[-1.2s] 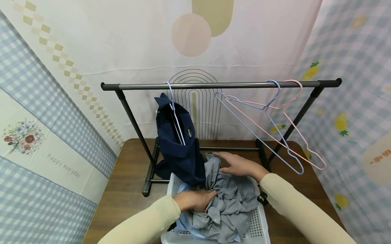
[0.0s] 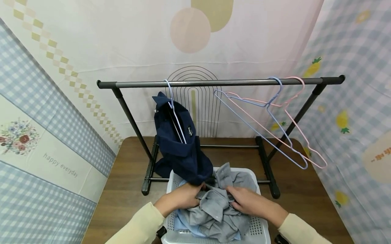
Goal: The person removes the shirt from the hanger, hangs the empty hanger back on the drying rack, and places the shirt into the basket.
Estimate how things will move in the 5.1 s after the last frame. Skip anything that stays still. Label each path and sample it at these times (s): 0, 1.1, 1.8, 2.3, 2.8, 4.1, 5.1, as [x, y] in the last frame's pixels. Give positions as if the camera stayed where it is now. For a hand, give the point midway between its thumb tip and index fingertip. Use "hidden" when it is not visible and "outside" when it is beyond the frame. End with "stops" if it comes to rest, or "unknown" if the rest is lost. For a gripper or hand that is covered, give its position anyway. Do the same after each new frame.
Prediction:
left hand: [205, 192] [211, 203] [214, 200] [212, 204] [202, 199] [161, 120] [164, 112]
right hand: [228, 197] [226, 205] [227, 206] [231, 201] [235, 169] [226, 141] [197, 141]

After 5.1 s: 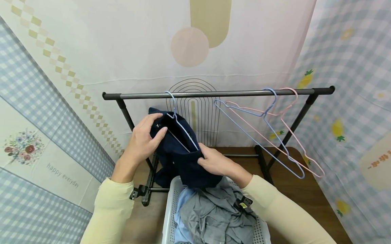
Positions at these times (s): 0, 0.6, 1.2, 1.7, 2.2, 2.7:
navy button-up shirt: [185, 155] [189, 153] [198, 156] [211, 157] [213, 157] [212, 152]
light blue hanger: [178, 129] [184, 129] [193, 133] [207, 132] [213, 134] [207, 126]
left hand: [166, 122] [170, 116] [194, 110] [214, 111] [218, 114] [212, 107]
right hand: [197, 150] [212, 144] [234, 143] [251, 140] [259, 141] [266, 133]

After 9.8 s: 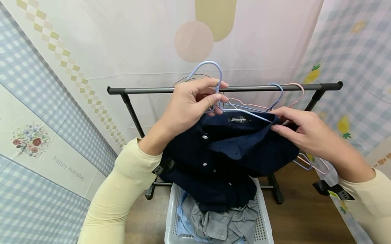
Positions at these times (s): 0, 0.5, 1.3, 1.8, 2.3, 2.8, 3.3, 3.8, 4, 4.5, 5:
navy button-up shirt: [222, 161] [223, 162] [222, 162] [223, 161] [220, 160] [222, 161] [219, 162] [218, 164] [217, 165] [214, 166] [211, 169]
light blue hanger: [218, 123] [223, 125] [213, 125] [207, 124] [204, 124] [201, 125] [194, 126] [194, 127] [194, 128] [202, 130] [213, 134]
left hand: [227, 94] [231, 97] [221, 100] [213, 98] [211, 101] [208, 102] [201, 99] [203, 100] [201, 100] [210, 103] [221, 106]
right hand: [270, 123] [266, 120] [267, 125] [277, 125] [286, 127] [290, 135] [286, 141] [282, 150] [278, 151] [268, 156] [276, 153]

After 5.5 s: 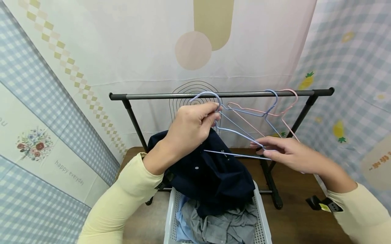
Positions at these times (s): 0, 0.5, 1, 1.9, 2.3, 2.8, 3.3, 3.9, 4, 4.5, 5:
navy button-up shirt: [208, 173] [208, 173] [208, 176] [205, 178] [202, 178] [200, 178] [198, 178] [199, 178] [198, 178] [202, 178] [205, 175]
light blue hanger: [213, 139] [219, 139] [225, 141] [234, 141] [238, 140] [241, 142] [256, 133] [253, 126] [251, 127] [250, 130] [241, 130]
left hand: [222, 114] [228, 113] [228, 117] [195, 133] [181, 138] [178, 143] [170, 141] [174, 142] [176, 141] [185, 139] [193, 134]
right hand: [259, 148] [254, 146] [256, 144] [265, 148] [268, 148] [273, 150] [291, 145] [283, 145] [281, 146] [277, 151] [282, 150]

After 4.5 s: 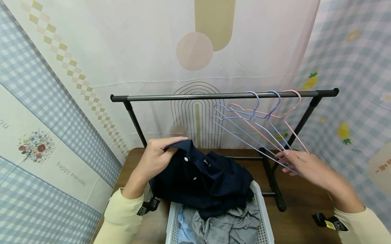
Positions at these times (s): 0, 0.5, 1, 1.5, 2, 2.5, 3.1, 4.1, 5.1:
navy button-up shirt: [203, 181] [207, 178] [212, 177] [215, 182] [215, 180] [228, 167] [238, 142] [225, 205] [222, 213]
light blue hanger: [252, 131] [243, 132] stops
left hand: [186, 141] [194, 135] [209, 133] [228, 137] [224, 139] [213, 154] [220, 167] [190, 223] [213, 206]
right hand: [280, 153] [285, 152] [243, 164] [226, 155] [227, 154] [248, 135] [262, 98] [239, 182] [231, 205]

